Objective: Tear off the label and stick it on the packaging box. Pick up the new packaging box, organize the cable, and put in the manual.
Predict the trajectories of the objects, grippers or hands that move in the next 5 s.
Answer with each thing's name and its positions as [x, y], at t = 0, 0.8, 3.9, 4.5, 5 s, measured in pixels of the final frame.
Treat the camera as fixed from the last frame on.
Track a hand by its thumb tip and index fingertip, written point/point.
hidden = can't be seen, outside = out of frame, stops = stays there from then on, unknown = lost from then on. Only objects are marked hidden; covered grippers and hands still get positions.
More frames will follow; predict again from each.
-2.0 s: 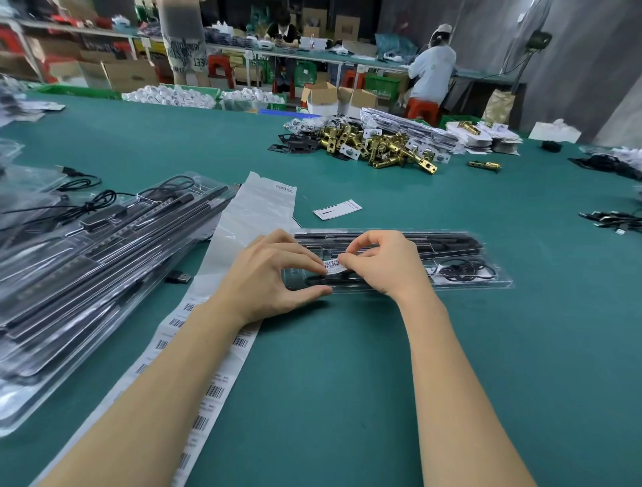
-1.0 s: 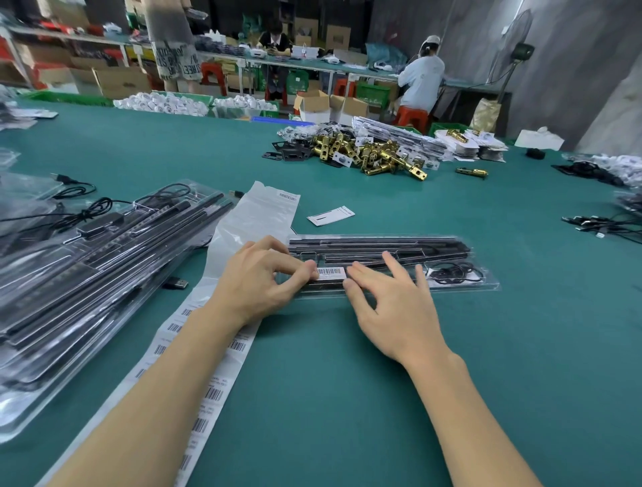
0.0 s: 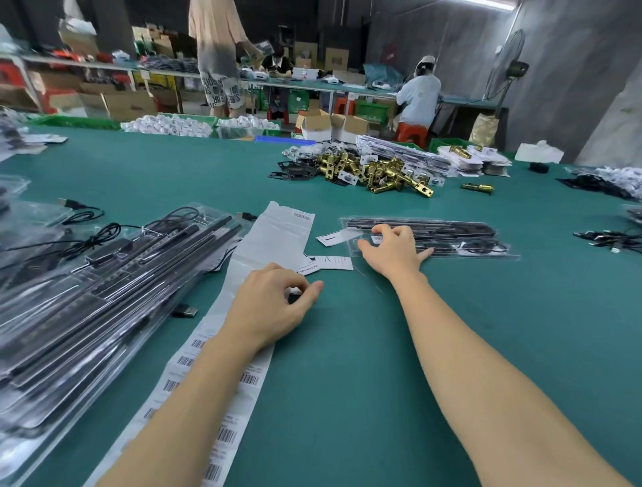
small barcode label: [377, 239] hidden [374, 224] stops
clear blister pack with black bars: [426, 238] [416, 223] [431, 227] stops
clear blister pack with black bars: [120, 286] [120, 286] [153, 268] [350, 244] [392, 268]
long barcode label backing sheet: [226, 341] [214, 342] hidden [312, 457] [312, 444]
black USB cable: [181, 216] [181, 216] [181, 216] [224, 294] [271, 261]
left hand: [319, 282]/[308, 300] [303, 265]/[301, 279] unknown
right hand: [361, 238]/[372, 232] [339, 220]/[356, 206] [179, 239]/[210, 235] [377, 227]/[374, 230] [414, 244]/[409, 245]

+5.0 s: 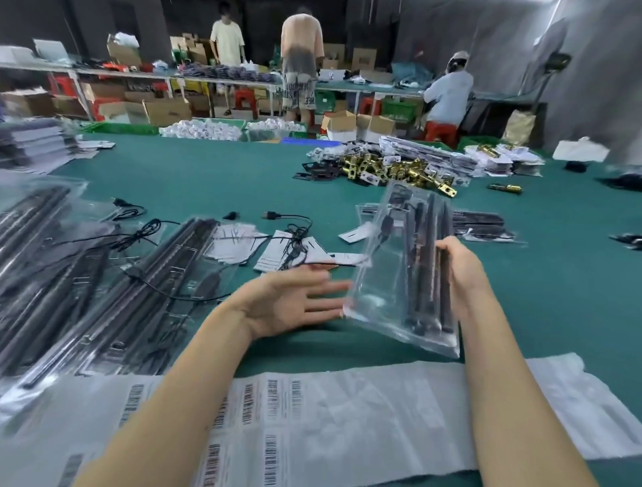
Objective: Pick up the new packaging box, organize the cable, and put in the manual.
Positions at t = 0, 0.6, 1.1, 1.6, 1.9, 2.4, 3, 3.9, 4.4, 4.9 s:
clear blister pack with black bars: [409, 266] [387, 238] [427, 210] [412, 267] [408, 268] [390, 274] stops
black USB cable: [293, 257] [257, 279] [277, 232] [288, 266] [303, 246] [339, 256] [322, 250] [319, 233] [320, 237] [330, 237]
left hand: [334, 284]/[343, 268] [362, 285]/[358, 256] [321, 254]/[375, 223] [353, 292]/[348, 265] [354, 299]/[347, 278] [344, 241]/[351, 235] [323, 249]/[327, 230] [319, 229]/[309, 221] [327, 232]/[313, 223] [327, 231]/[323, 227]
right hand: [432, 244]/[427, 244] [414, 217]/[411, 224] [527, 190]/[504, 200] [289, 250]/[294, 244] [307, 248]/[297, 246] [335, 252]/[336, 248] [340, 225]/[345, 221] [349, 192]/[334, 210] [333, 253]/[333, 259] [323, 231]/[341, 254]

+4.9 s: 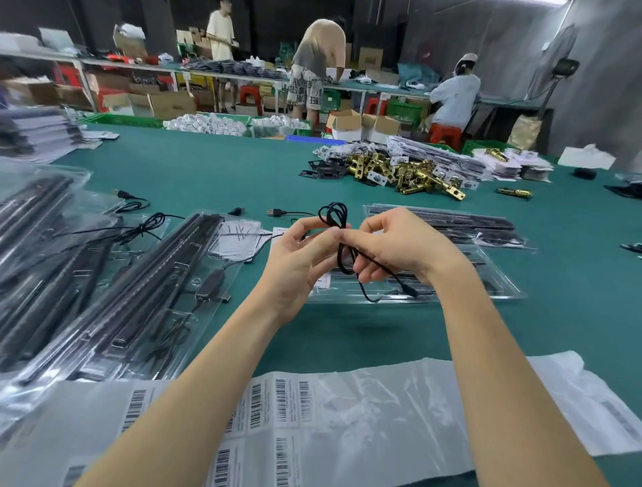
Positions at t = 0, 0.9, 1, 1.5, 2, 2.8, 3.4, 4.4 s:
black USB cable: [340, 237] [344, 246] [343, 246] [342, 244] [374, 260] [355, 235] [343, 232] [342, 237]
left hand: [339, 230]/[334, 226] [348, 248]/[336, 248] [349, 249]/[336, 248] [345, 244]/[338, 239] [370, 268]/[369, 259] [352, 241]/[347, 238] [347, 235]/[342, 224] [345, 237]/[347, 225]
right hand: [333, 230]/[351, 254] [347, 280]/[361, 278] [345, 282]/[355, 288] [375, 302]/[364, 310] [363, 223]/[355, 233] [365, 233]/[370, 227] [380, 185]/[387, 197] [354, 217]/[348, 218]

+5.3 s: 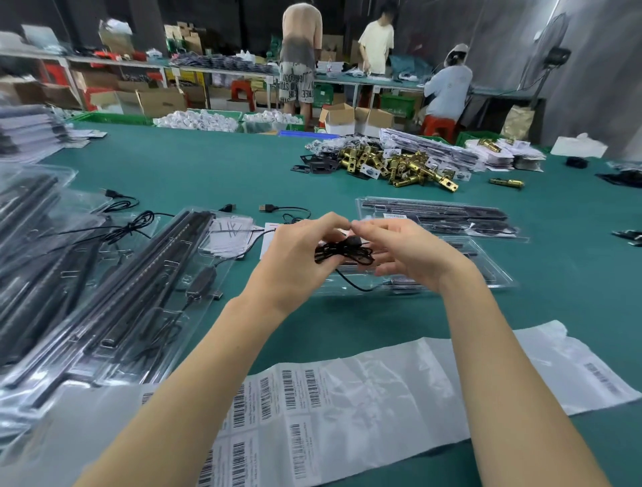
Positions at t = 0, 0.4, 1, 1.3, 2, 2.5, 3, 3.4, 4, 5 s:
black USB cable: [343, 250] [343, 247] [349, 237] [340, 253] [339, 258] [347, 252] [346, 265] [344, 274] [340, 281] [331, 277]
left hand: [341, 255]/[346, 231] [345, 250]/[336, 236] [349, 247]/[351, 232] [331, 239]/[344, 251] [337, 247]/[346, 248] [352, 260]/[348, 248] [350, 271]/[346, 261] [341, 282]/[341, 264] [291, 278]/[294, 274] [308, 249]/[307, 248]
right hand: [350, 224]/[343, 242] [354, 240]/[352, 234] [367, 239]/[371, 227] [357, 261]/[355, 243] [357, 267]/[347, 252] [363, 239]/[354, 238] [363, 267]/[352, 257] [360, 278]/[344, 264] [357, 283]/[342, 268] [352, 274]/[343, 270]

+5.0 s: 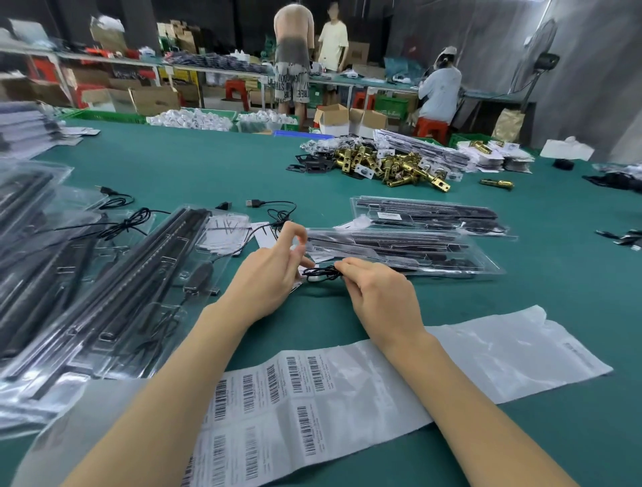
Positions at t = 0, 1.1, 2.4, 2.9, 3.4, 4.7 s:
black USB cable: [326, 273] [335, 272] [353, 275] [353, 274] [357, 270] [354, 269]
left hand: [304, 246]/[303, 245] [318, 269]/[325, 263] [345, 278]/[357, 256] [346, 286]/[353, 258] [348, 284]/[352, 255] [354, 288]/[352, 255]
right hand: [347, 270]/[338, 266] [359, 273]/[351, 267] [362, 294]/[359, 279] [347, 294]/[358, 264] [387, 286]/[368, 263] [353, 290]/[354, 257]

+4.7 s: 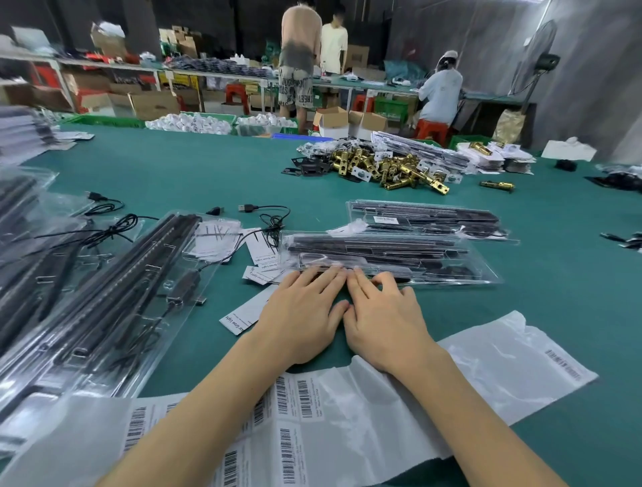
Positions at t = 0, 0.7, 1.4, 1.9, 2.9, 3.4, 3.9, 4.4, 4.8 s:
small white manual card: hidden hidden [265, 272] [256, 275] [247, 261] [235, 270] [279, 236] [335, 267] [332, 276]
left hand: [347, 297]/[345, 261] [350, 291]/[344, 261] [331, 306]/[335, 283] [334, 302]/[335, 281] unknown
right hand: [346, 298]/[348, 263] [346, 305]/[348, 266] [263, 274]/[257, 262] [267, 272]/[261, 259] [251, 266]/[251, 267] [238, 273]/[233, 275] [304, 221]/[301, 212] [358, 278]/[353, 263] [360, 275]/[351, 263]

